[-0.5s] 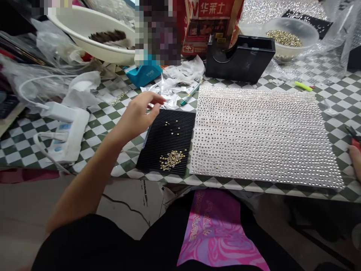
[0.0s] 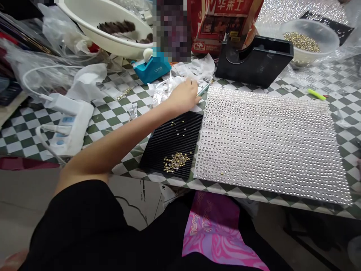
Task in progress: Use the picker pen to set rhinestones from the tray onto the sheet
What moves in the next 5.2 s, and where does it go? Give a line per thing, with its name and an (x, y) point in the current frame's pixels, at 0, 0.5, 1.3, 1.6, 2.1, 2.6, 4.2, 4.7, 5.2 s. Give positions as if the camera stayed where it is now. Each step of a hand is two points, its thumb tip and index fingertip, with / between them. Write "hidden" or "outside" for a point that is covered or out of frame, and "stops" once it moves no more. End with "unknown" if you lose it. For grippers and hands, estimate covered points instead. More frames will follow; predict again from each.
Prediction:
green picker pen: (204, 90) (233, 102) (242, 141) (249, 142) (253, 144) (265, 140) hidden (293, 121) (304, 105)
black grooved rhinestone tray: (173, 143) (173, 143) (173, 143) (173, 143) (176, 143) (173, 143) (239, 127) (235, 127) (231, 126)
left hand: (198, 98)/(197, 90) (220, 120)/(217, 119) (158, 161)/(161, 144) (157, 161)/(159, 143) (153, 148)/(155, 138) (162, 150)/(164, 138) (225, 127)/(227, 120) (221, 128)/(226, 119) (218, 124)/(220, 120)

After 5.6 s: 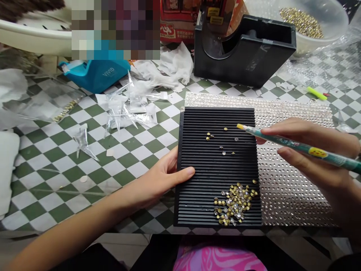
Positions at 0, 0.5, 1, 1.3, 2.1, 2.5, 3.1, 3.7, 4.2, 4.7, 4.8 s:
green picker pen: (307, 149) (308, 136) (304, 145) (302, 146) (272, 70) (218, 58) (211, 69) (208, 68) (210, 67) (191, 86) (192, 88)
black grooved rhinestone tray: (218, 165) (219, 166) (219, 167) (218, 168) (172, 142) (146, 116) (151, 123) (155, 125) (154, 125) (160, 136) (160, 136)
left hand: (200, 167)/(206, 147) (201, 172)/(206, 148) (200, 167)/(207, 151) (199, 167)/(207, 151) (148, 146)/(155, 133) (125, 121)/(132, 107) (129, 128)/(137, 115) (132, 131)/(142, 113) (130, 130)/(139, 116) (138, 147)/(147, 128) (137, 146)/(147, 128)
right hand: (271, 148)/(264, 132) (275, 140)/(273, 124) (269, 146)/(261, 140) (269, 147)/(260, 140) (244, 73)/(240, 72) (192, 71)/(196, 74) (187, 82)/(192, 85) (181, 79)/(191, 83) (184, 78)/(189, 80) (174, 98)/(161, 98) (175, 100)/(163, 102)

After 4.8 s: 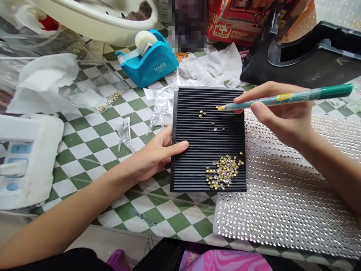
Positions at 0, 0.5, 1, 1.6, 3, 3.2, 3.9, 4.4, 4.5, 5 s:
green picker pen: (285, 98) (279, 102) (280, 100) (275, 97) (298, 79) (313, 74) (287, 111) (286, 118) (286, 119) (310, 78)
black grooved rhinestone tray: (209, 139) (208, 140) (208, 140) (207, 137) (200, 129) (203, 131) (207, 139) (207, 140) (207, 140) (202, 132)
left hand: (197, 149)/(196, 129) (196, 151)/(197, 129) (197, 151)/(198, 129) (192, 149)/(196, 125) (183, 132)/(188, 117) (188, 138)/(190, 121) (193, 149)/(196, 127) (194, 146)/(197, 129) (194, 146)/(197, 128) (189, 136)/(191, 121)
right hand: (246, 106)/(237, 107) (242, 107)/(232, 105) (243, 105)/(234, 102) (242, 104)/(232, 99) (259, 84)/(256, 89) (269, 80)/(269, 82) (251, 118)/(240, 123) (248, 126)/(239, 131) (248, 126)/(238, 132) (287, 84)/(284, 82)

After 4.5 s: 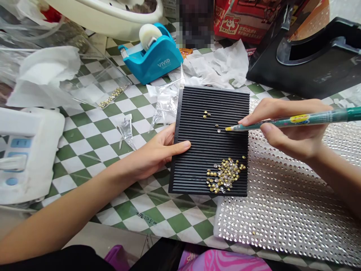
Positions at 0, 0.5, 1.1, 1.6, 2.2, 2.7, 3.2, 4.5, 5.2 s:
green picker pen: (298, 120) (327, 77) (313, 80) (303, 106) (296, 117) (320, 87) (309, 95) (296, 137) (308, 129)
black grooved rhinestone tray: (211, 140) (205, 131) (206, 132) (209, 137) (210, 140) (209, 138) (209, 138) (217, 153) (216, 152)
left hand: (198, 146)/(201, 128) (192, 135)/(195, 120) (189, 140)/(194, 116) (197, 145)/(198, 124) (199, 149)/(200, 128) (197, 144)/(198, 125) (193, 145)/(198, 123) (205, 155)/(209, 136) (204, 153)/(210, 135)
right hand: (255, 126)/(244, 132) (300, 83)/(297, 81) (271, 88)/(266, 89) (265, 106)/(255, 103) (260, 119)/(246, 122) (281, 92)/(277, 90) (274, 99)/(266, 99) (253, 141)/(241, 143) (266, 134)/(254, 134)

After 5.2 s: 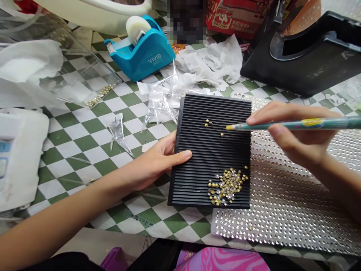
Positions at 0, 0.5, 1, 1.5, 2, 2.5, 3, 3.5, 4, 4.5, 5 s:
green picker pen: (302, 124) (294, 126) (295, 128) (295, 130) (305, 104) (312, 84) (316, 83) (282, 126) (284, 129) (289, 127) (316, 88)
left hand: (199, 152)/(204, 133) (200, 151)/(204, 133) (201, 154)/(204, 134) (201, 155)/(203, 133) (200, 154)/(202, 134) (197, 149)/(198, 130) (197, 152)/(199, 131) (201, 162)/(207, 136) (202, 155)/(208, 136) (201, 157)/(206, 136) (196, 151)/(198, 129)
right hand: (261, 130)/(248, 130) (255, 131)/(242, 134) (255, 131)/(241, 134) (255, 137)/(240, 136) unknown

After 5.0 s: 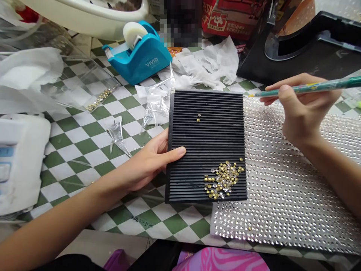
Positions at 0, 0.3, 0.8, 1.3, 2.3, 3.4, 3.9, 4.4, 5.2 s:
green picker pen: (310, 87) (307, 88) (311, 101) (280, 135) (308, 103) (307, 89) (282, 128) (283, 127) (284, 131)
black grooved rhinestone tray: (207, 145) (207, 145) (214, 156) (216, 163) (211, 155) (200, 134) (218, 157) stops
left hand: (193, 152)/(195, 130) (193, 153)/(195, 132) (200, 160)/(204, 139) (202, 165)/(209, 145) (199, 162)/(204, 140) (187, 138)/(188, 119) (206, 160)/(210, 140) stops
right hand: (274, 86)/(269, 91) (269, 88)/(264, 92) (274, 100)/(263, 96) (242, 137)/(230, 139) (276, 101)/(268, 97) (271, 94)/(265, 89) (243, 130)/(231, 129) (244, 130)/(233, 130) (245, 133)/(231, 134)

